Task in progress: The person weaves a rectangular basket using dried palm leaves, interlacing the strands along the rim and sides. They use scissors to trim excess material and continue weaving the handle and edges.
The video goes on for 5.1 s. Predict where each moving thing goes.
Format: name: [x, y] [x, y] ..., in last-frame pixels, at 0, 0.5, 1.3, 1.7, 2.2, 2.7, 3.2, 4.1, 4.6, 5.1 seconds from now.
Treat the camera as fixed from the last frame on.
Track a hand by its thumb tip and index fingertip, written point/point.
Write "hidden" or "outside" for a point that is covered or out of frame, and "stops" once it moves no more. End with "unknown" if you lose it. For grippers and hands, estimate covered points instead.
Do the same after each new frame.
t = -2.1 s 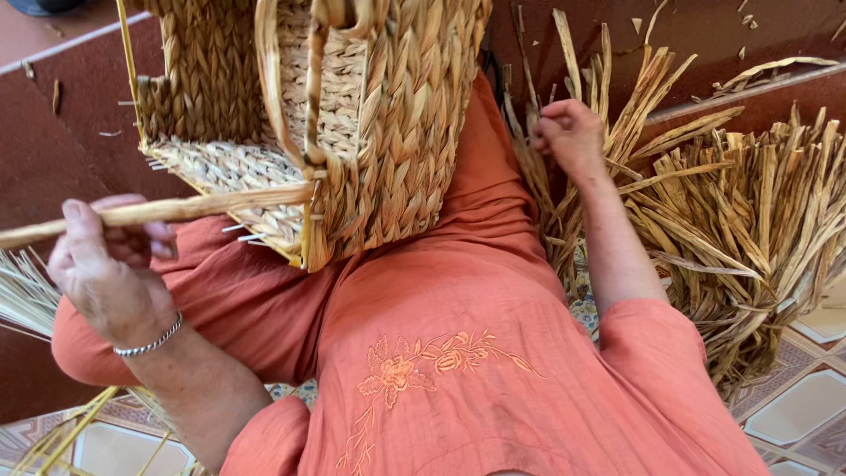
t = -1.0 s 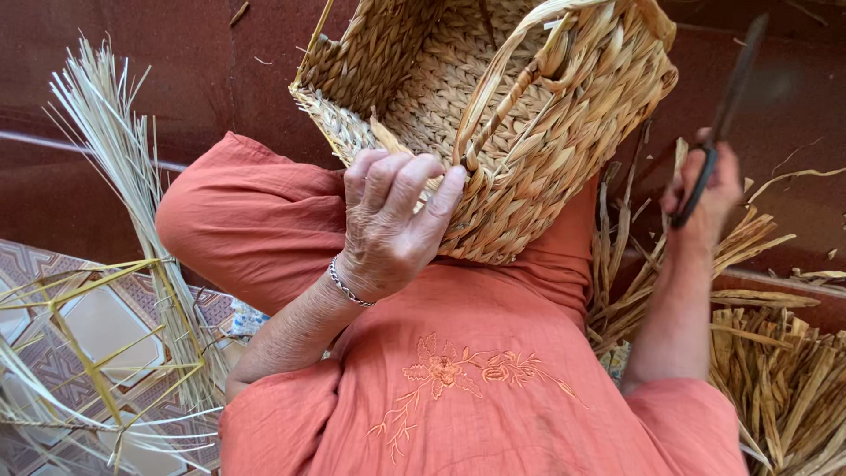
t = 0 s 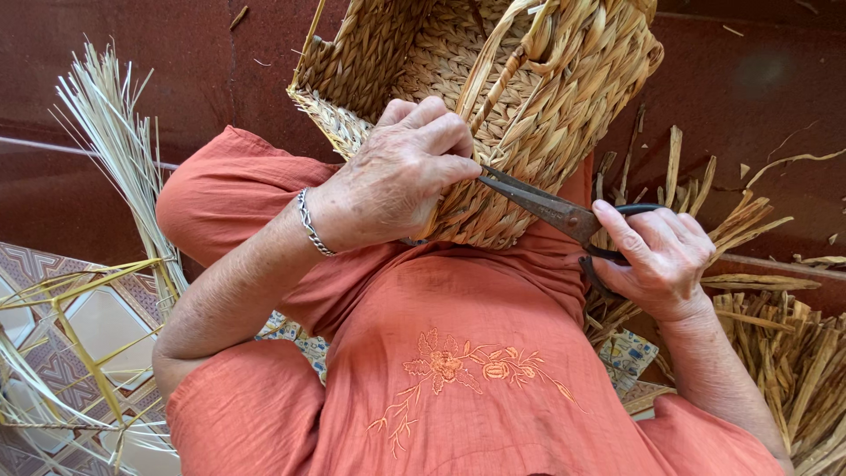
black-handled scissors: [579, 222] [563, 189] [534, 172] [603, 199] [662, 139] [601, 145] hidden hidden hidden hidden
dried leaf weaving strand: hidden hidden [427, 155] [427, 155] [427, 155] [427, 155] [427, 155] [427, 155] [427, 155] [429, 174]
left hand: [441, 185]/[471, 180] [462, 195]/[477, 187] [335, 132]/[352, 105] [449, 173]/[441, 107] [430, 119]/[461, 129] [490, 156]/[495, 143] [509, 142]/[503, 143] [515, 163]/[527, 140] [515, 148]/[521, 145] [459, 144]/[469, 158]
right hand: [598, 240]/[597, 203] [564, 203]/[574, 162] [522, 208]/[549, 147] [585, 246]/[630, 186] [627, 149]/[671, 125] [586, 138]/[610, 110] [549, 178]/[524, 157] [548, 177]/[530, 163] [546, 186]/[522, 164] [563, 175]/[553, 155]

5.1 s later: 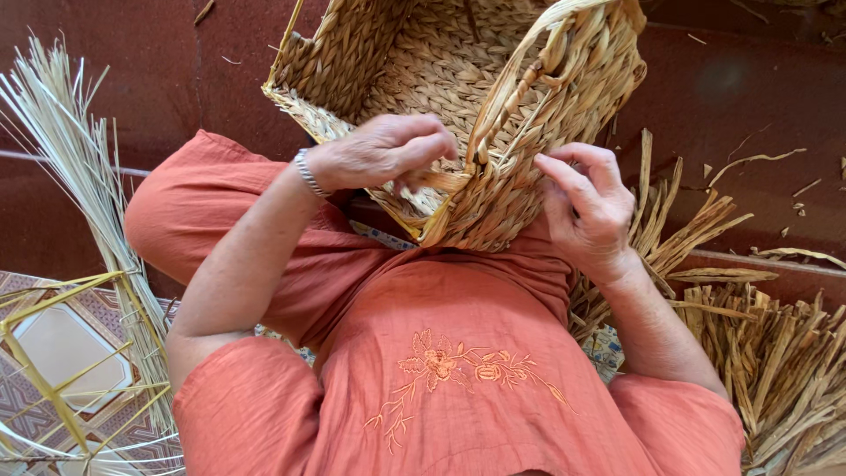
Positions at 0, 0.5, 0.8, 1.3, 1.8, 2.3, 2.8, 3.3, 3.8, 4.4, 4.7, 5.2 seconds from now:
woven rectangular basket: [456, 95] [463, 86] [473, 71] [474, 67] [472, 61] [475, 58] [462, 68] [468, 65] [469, 71] [465, 66] [464, 63] [472, 70]
dried leaf weaving strand: [434, 180] [321, 92] [323, 71] [358, 104] [338, 92] [336, 99] [536, 187] [542, 209] [503, 187] [460, 253] [463, 199] [385, 88]
left hand: [445, 146]/[454, 159] [274, 48]/[249, 54] outside/[280, 29] [464, 130]/[468, 122] [482, 133]/[471, 109] [480, 143]/[492, 121] [477, 140]/[490, 135] [477, 160]/[491, 140] [486, 166]/[478, 159] [496, 183]/[474, 164] [437, 108]/[455, 126] [349, 22]/outside
right hand: [547, 176]/[539, 157] [521, 145]/[549, 113] [532, 152]/[556, 119] [513, 153]/[547, 117] [509, 152]/[541, 129] [508, 161]/[522, 147] [665, 250]/[651, 250] [626, 246]/[630, 219] [496, 210]/[511, 225] [489, 273]/[496, 265] [506, 164]/[517, 122] [483, 220]/[494, 177]

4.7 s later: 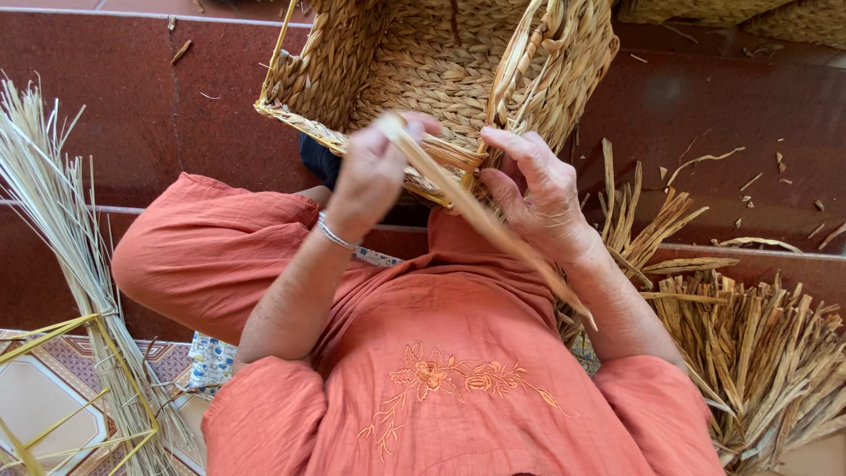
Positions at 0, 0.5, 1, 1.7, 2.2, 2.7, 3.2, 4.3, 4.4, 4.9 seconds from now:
woven rectangular basket: [440, 82] [448, 89] [446, 93] [445, 94] [444, 94] [443, 90] [442, 85] [441, 98] stops
dried leaf weaving strand: [456, 196] [372, 108] [357, 111] [380, 138] [404, 132] [385, 123] [393, 111] [479, 206] [473, 209] [480, 222]
left hand: [416, 127]/[433, 143] [326, 54]/[279, 1] [293, 56]/[336, 86] [436, 154]/[432, 139] [470, 187]/[461, 160] [463, 185]/[466, 151] [468, 163]/[474, 152] [462, 199]/[451, 195] [460, 194]/[449, 197] [467, 199]/[456, 181]
right hand: [485, 174]/[491, 134] [467, 230]/[475, 187] [464, 224]/[476, 184] [466, 223]/[475, 183] [465, 222]/[481, 181] [476, 192]/[486, 175] [497, 190]/[500, 189] [490, 227]/[496, 225] [474, 231]/[494, 238] [482, 250]/[497, 259]

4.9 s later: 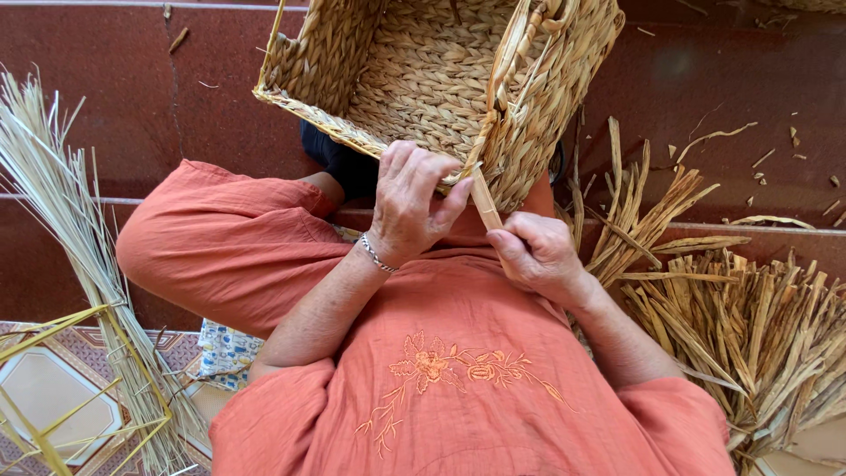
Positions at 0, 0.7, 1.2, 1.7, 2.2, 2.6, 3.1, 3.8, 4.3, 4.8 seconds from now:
dried leaf weaving strand: [485, 205] [316, 122] [341, 96] [339, 104] [406, 164] [399, 149] [394, 150] [385, 140] [408, 166] [513, 227]
left hand: [471, 180]/[460, 162] [333, 119]/[338, 97] [309, 92]/[290, 47] [308, 66]/[357, 94] [462, 162]/[455, 155] [459, 161]/[458, 137] [464, 157]/[454, 136] [463, 155]/[466, 128] [459, 155]/[461, 131] [446, 187]/[461, 169]
right hand: [487, 233]/[503, 242] [475, 196]/[480, 162] [474, 194]/[478, 172] [470, 192]/[479, 173] [477, 193]/[484, 171] [478, 176]/[485, 164] [478, 180]/[484, 158] [475, 179]/[483, 154] [505, 175]/[498, 177] [581, 302]/[584, 300]

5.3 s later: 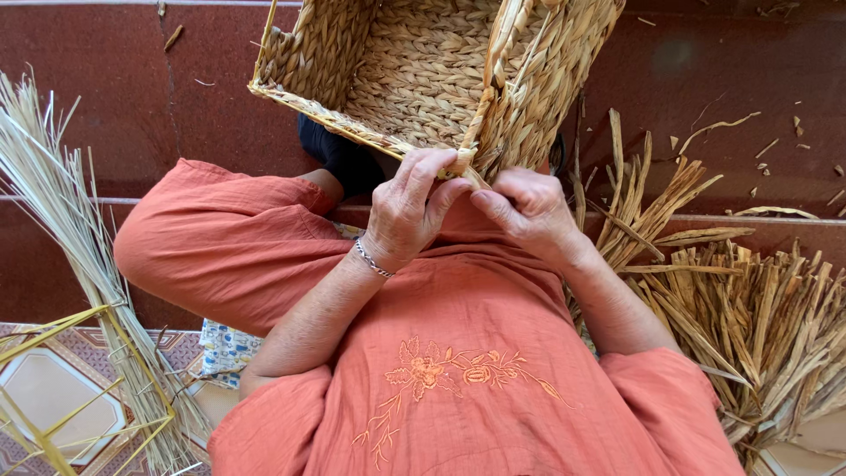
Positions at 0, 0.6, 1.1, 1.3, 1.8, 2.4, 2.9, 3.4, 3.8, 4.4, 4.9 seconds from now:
woven rectangular basket: [440, 77] [440, 81] [438, 60] [436, 59] [434, 10] [422, 12] [431, 29] stops
dried leaf weaving strand: [476, 181] [481, 204] [414, 237] [393, 226] [342, 101] [417, 39] outside outside outside outside outside
left hand: [467, 181]/[449, 148] [469, 182]/[462, 159] [440, 185]/[439, 151] [395, 165]/[394, 140] [399, 100]/[414, 102] [463, 19]/[476, 47] outside outside outside outside outside
right hand: [478, 198]/[496, 205] [483, 222]/[499, 240] [452, 282]/[473, 264] [474, 207]/[515, 146] [520, 139]/[560, 81] [591, 0]/outside outside outside outside outside [543, 5]/outside

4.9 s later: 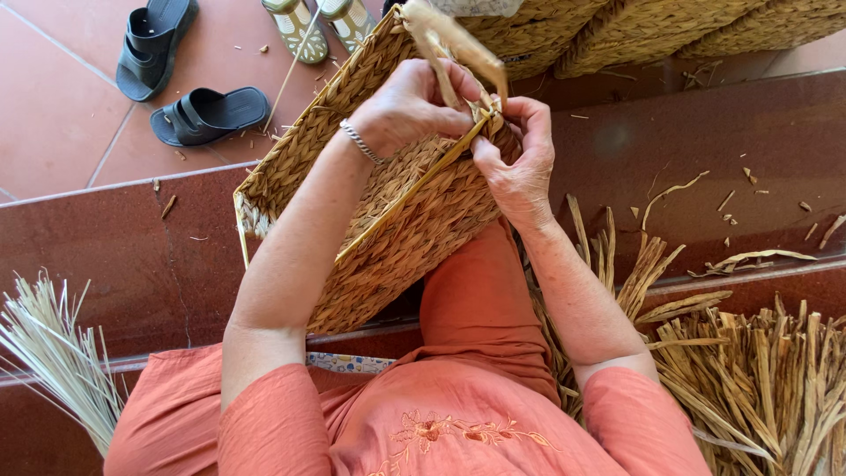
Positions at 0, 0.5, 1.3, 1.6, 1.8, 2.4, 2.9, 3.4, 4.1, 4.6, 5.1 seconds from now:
dried leaf weaving strand: [436, 26] [456, 23] [438, 54] [506, 172] [516, 185] [524, 219] [501, 228] [393, 52] [377, 56] [396, 61] [409, 57]
left hand: [473, 124]/[476, 100] [487, 121]/[480, 95] [473, 123]/[468, 86] [472, 133]/[475, 78] [477, 132]/[482, 105] [467, 122]/[471, 108] [479, 145]/[481, 117] [386, 25]/[384, 11] [321, 0]/[326, 9] [469, 120]/[462, 96] [482, 122]/[472, 100]
right hand: [479, 137]/[502, 106] [475, 140]/[494, 128] [497, 151]/[506, 148] [566, 251]/[571, 251] [571, 278]/[574, 276] [491, 153]/[496, 180] [496, 166]/[493, 195] [479, 128]/[494, 97] [476, 129]/[497, 105] [477, 131]/[502, 104] [477, 132]/[487, 124]

